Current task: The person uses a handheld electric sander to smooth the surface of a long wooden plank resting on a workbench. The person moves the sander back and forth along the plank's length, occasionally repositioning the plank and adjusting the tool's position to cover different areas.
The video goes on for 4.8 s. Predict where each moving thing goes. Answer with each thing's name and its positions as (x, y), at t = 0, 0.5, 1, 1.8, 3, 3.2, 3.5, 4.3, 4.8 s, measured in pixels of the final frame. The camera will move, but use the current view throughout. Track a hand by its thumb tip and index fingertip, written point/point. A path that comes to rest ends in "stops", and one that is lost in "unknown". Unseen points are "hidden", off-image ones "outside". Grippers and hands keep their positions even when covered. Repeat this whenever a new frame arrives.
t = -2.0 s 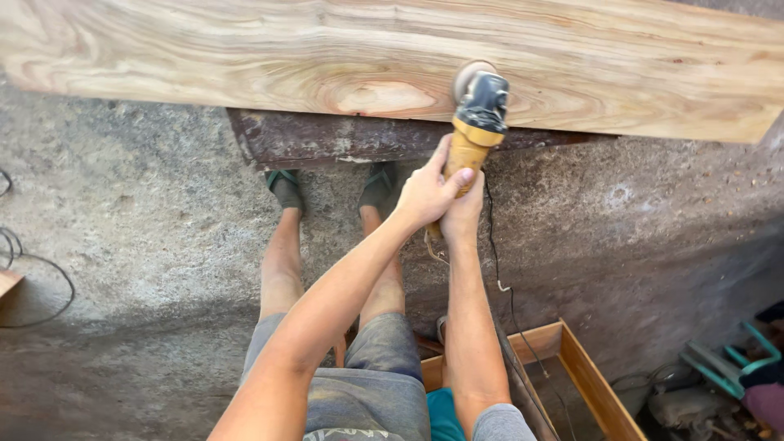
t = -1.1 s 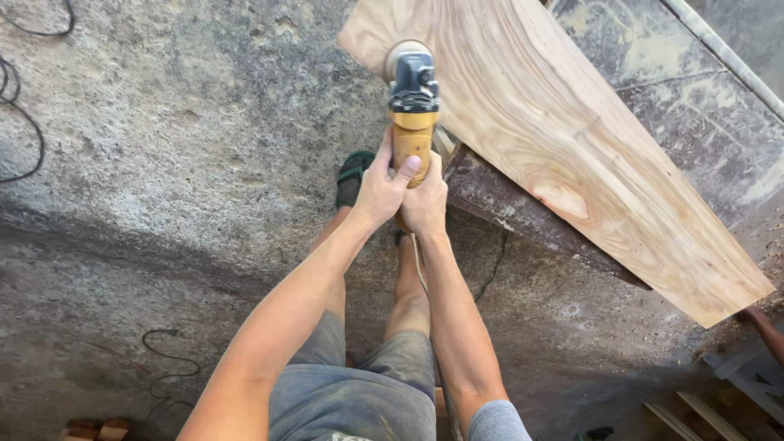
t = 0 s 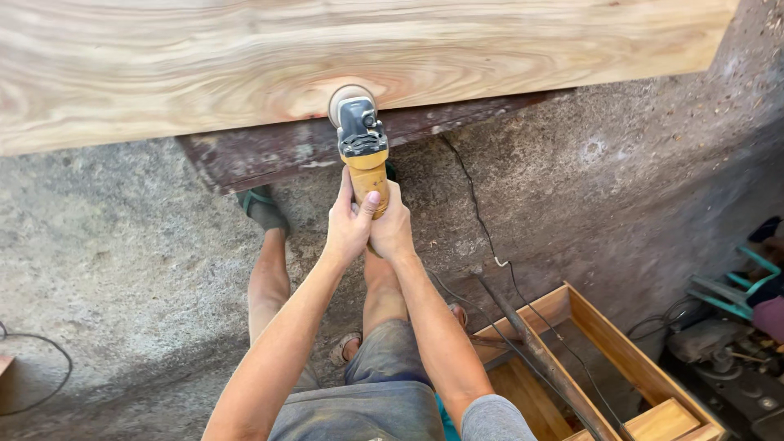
yellow and black electric sander: (364, 154) (462, 139) (450, 137) (415, 105) (376, 87) (467, 86) (506, 79) (565, 61) (314, 70)
left hand: (376, 192)/(349, 162) (467, 176)/(438, 145) (471, 173)/(442, 145) (429, 142)/(389, 115) (398, 123)/(361, 102) (482, 120)/(440, 94) (512, 117)/(473, 89) (564, 94)/(532, 58) (342, 103)/(301, 91)
right hand: (350, 204)/(375, 181) (440, 182)/(460, 168) (444, 183)/(460, 165) (404, 157)/(423, 130) (375, 143)/(398, 111) (455, 134)/(473, 112) (489, 125)/(503, 108) (533, 102)/(541, 93) (329, 128)/(342, 89)

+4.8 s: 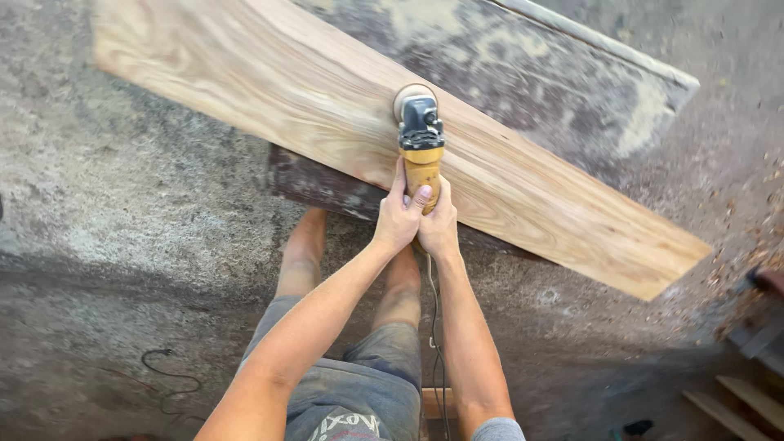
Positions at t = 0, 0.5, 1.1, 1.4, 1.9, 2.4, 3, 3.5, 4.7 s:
yellow and black electric sander: (421, 151) (246, 61) (310, 74) (422, 147) (564, 210) (561, 210) (621, 250) (637, 238) (594, 290)
left hand: (431, 188)/(401, 156) (268, 101)/(250, 80) (321, 115)/(301, 84) (429, 187)/(404, 152) (562, 244)/(537, 206) (565, 243)/(548, 204) (620, 281)/(600, 240) (631, 273)/(620, 238) (592, 318)/(578, 277)
right hand: (409, 197)/(433, 172) (249, 119)/(276, 87) (302, 130)/(333, 106) (408, 191)/(435, 172) (546, 241)/(557, 233) (549, 241)/(553, 231) (599, 273)/(597, 266) (618, 270)/(622, 261) (572, 306)/(576, 301)

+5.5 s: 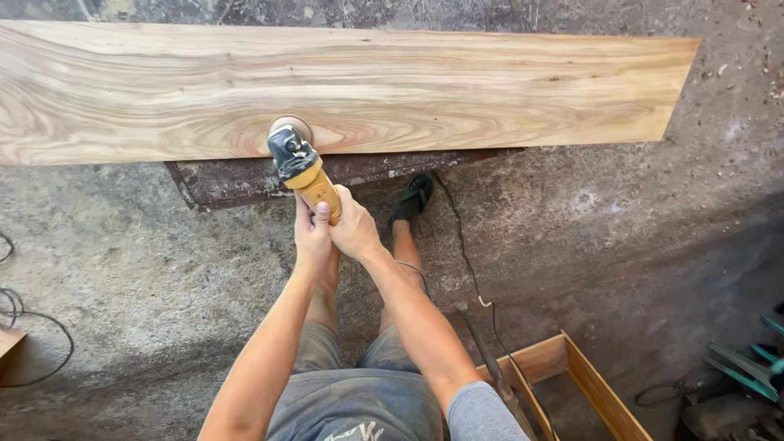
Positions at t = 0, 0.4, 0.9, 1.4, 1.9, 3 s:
yellow and black electric sander: (303, 173) (410, 191) (432, 178) (510, 167) (437, 165) (556, 149)
left hand: (328, 203)/(311, 179) (421, 221)/(395, 192) (451, 211)/(424, 180) (513, 199)/(484, 164) (456, 199)/(430, 172) (556, 181)/(527, 145)
right hand: (319, 212)/(336, 186) (402, 228)/(422, 206) (428, 219)/(447, 198) (487, 202)/(502, 190) (436, 205)/(453, 185) (527, 182)/(538, 173)

